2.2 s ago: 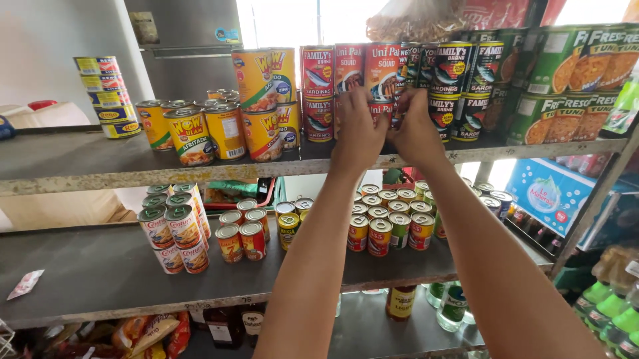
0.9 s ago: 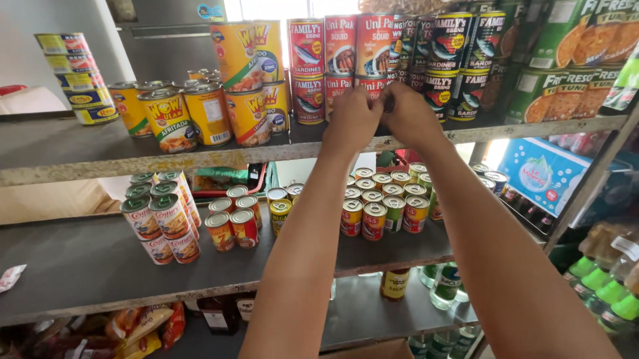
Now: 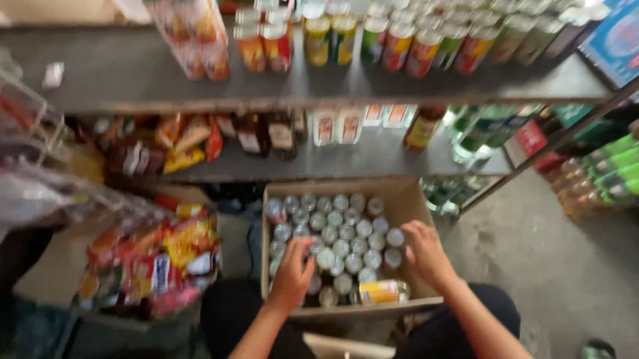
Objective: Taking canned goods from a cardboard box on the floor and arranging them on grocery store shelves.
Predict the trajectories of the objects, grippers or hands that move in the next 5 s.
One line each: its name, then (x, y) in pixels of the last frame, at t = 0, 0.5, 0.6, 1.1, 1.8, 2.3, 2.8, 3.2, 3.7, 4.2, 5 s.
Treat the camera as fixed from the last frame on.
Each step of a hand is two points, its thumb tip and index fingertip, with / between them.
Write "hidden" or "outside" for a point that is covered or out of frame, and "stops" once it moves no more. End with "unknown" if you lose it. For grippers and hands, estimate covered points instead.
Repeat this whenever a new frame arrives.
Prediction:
red Uni Pak squid can: (392, 257) (392, 257) (392, 257) (392, 257) (390, 246) (407, 229) (394, 232) (396, 230) (376, 232) (373, 236) (356, 250)
red Uni Pak squid can: (275, 210) (275, 210) (275, 210) (275, 210) (275, 210) (275, 210) (275, 210) (275, 210) (263, 201) (281, 212) (314, 228)
dark Young's Town sardines can: (324, 259) (324, 259) (325, 251) (332, 266) stops
left hand: (310, 260)/(312, 241) (330, 272)/(320, 241) (331, 273)/(320, 242) (337, 279)/(327, 250) (341, 278)/(335, 252) (341, 280)/(334, 253) (344, 282)/(335, 252) (302, 216)/(294, 192) (283, 221)/(270, 190) (288, 216)/(275, 197) (296, 224)/(300, 215)
right hand: (409, 249)/(405, 227) (383, 267)/(382, 256) (376, 269)/(380, 262) (373, 268)/(381, 265) (388, 265)/(390, 264) (427, 225)/(416, 223) (418, 226)/(391, 226) (413, 229)/(390, 223) (387, 232)/(374, 221) (378, 240)/(369, 225) (366, 249)/(353, 245)

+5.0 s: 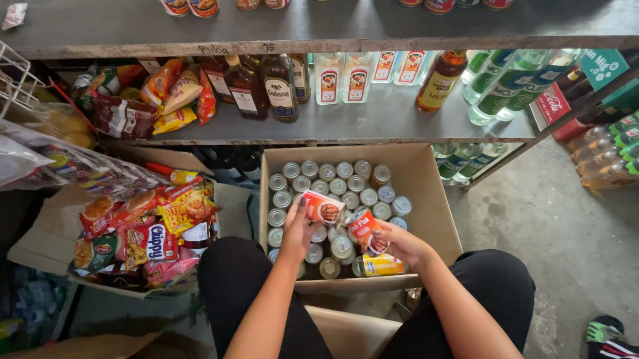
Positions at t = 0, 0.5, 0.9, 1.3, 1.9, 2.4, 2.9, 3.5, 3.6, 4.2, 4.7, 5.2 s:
red Uni Pak squid can: (367, 232) (368, 236) (362, 253) (370, 244) (367, 247) (367, 247) (370, 238) (388, 207) (384, 210) (369, 214) (370, 225) (408, 184)
red Uni Pak squid can: (323, 208) (331, 213) (337, 215) (334, 214) (337, 215) (337, 215) (324, 208) (357, 244) (357, 248) (356, 256) (355, 269) (380, 242)
left hand: (303, 203)/(307, 195) (336, 224)/(335, 206) (345, 233)/(340, 207) (343, 231)/(338, 206) (346, 231)/(342, 209) (347, 233)/(339, 207) (335, 222)/(325, 199) (357, 244)/(361, 225) (359, 240)/(363, 225) (358, 238)/(364, 229) (357, 248)/(362, 232) (382, 213)/(390, 185)
right hand: (376, 232)/(361, 228) (375, 228)/(361, 232) (367, 250)/(348, 234) (375, 228)/(357, 229) (370, 229)/(358, 235) (370, 227)/(358, 234) (371, 246)/(360, 229) (398, 210)/(385, 194) (391, 211)/(381, 198) (376, 227)/(372, 197) (375, 239)/(370, 205) (427, 215)/(410, 151)

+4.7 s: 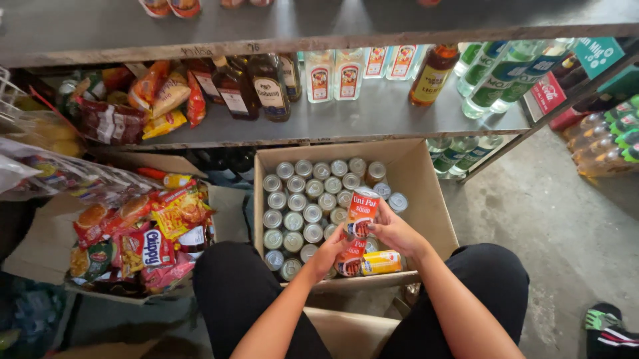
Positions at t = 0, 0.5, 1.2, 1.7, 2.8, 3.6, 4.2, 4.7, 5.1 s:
red Uni Pak squid can: (362, 212) (397, 170) hidden hidden outside hidden hidden hidden hidden
red Uni Pak squid can: (349, 256) (368, 219) outside outside outside outside outside outside outside
left hand: (351, 236)/(356, 220) (373, 201)/(380, 172) unknown
right hand: (368, 226)/(363, 193) (416, 202)/(399, 137) unknown

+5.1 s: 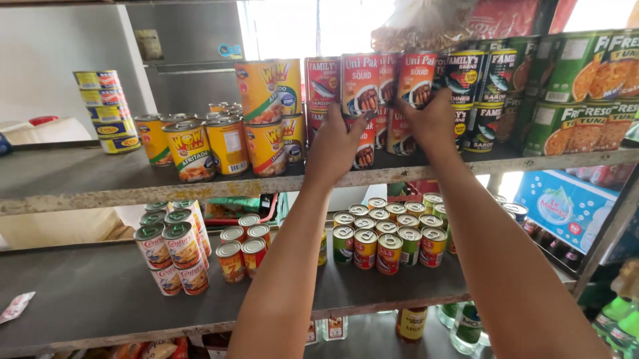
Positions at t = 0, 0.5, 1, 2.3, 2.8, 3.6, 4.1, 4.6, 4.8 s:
red Uni Pak squid can: (359, 85) (363, 85) (364, 84) (382, 86) (385, 82) stops
red Uni Pak squid can: (362, 143) (364, 144) (366, 143) (381, 140) (386, 137) (387, 130) (389, 125) (394, 127) (394, 128)
red Uni Pak squid can: (402, 133) (402, 133) (404, 133) (401, 135) (402, 139) (412, 117) stops
left hand: (363, 118)/(342, 115) (366, 119)/(345, 116) (367, 118)/(345, 116) (387, 118)/(354, 104) (382, 110)/(364, 108) (375, 97)/(359, 90) (387, 117)/(392, 104) (380, 122)/(402, 84) (383, 122)/(401, 85)
right hand: (395, 104)/(425, 101) (391, 106)/(424, 97) (396, 102)/(413, 106) (418, 93)/(428, 81) (407, 94)/(407, 84) (394, 134)/(405, 106) (378, 146)/(386, 125) (396, 134)/(419, 82) (394, 133)/(416, 86)

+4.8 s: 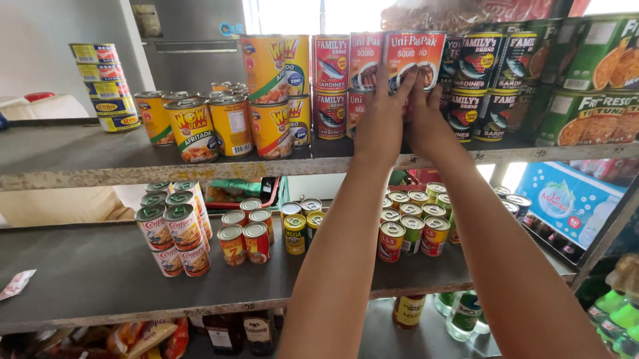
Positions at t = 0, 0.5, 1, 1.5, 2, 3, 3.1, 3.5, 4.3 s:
red Uni Pak squid can: (401, 62) (474, 212) stops
red Uni Pak squid can: (405, 115) (424, 225) stops
left hand: (395, 107)/(415, 69) (400, 238)/(418, 218) outside outside outside outside outside outside outside
right hand: (404, 120)/(430, 71) (428, 196)/(453, 153) outside outside outside outside outside outside outside

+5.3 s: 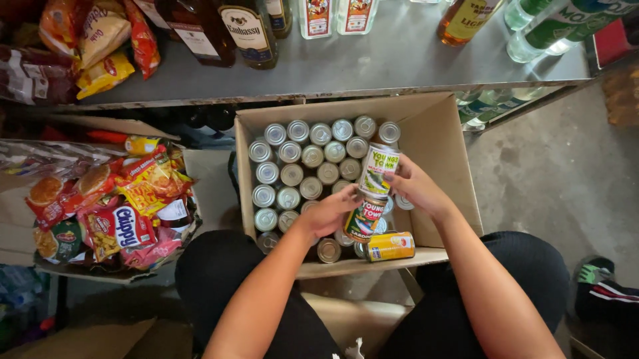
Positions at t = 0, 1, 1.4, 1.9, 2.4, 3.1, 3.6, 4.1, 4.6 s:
white and green Young's Town can: (378, 171) (418, 166) (500, 207) hidden hidden hidden hidden hidden hidden
dark Young's Town sardines can: (364, 215) (393, 242) outside hidden hidden hidden hidden hidden hidden
left hand: (361, 199)/(371, 189) (389, 219)/(398, 189) (454, 332)/(458, 222) unknown
right hand: (384, 173)/(380, 156) (432, 193)/(422, 140) (524, 269)/(545, 139) unknown

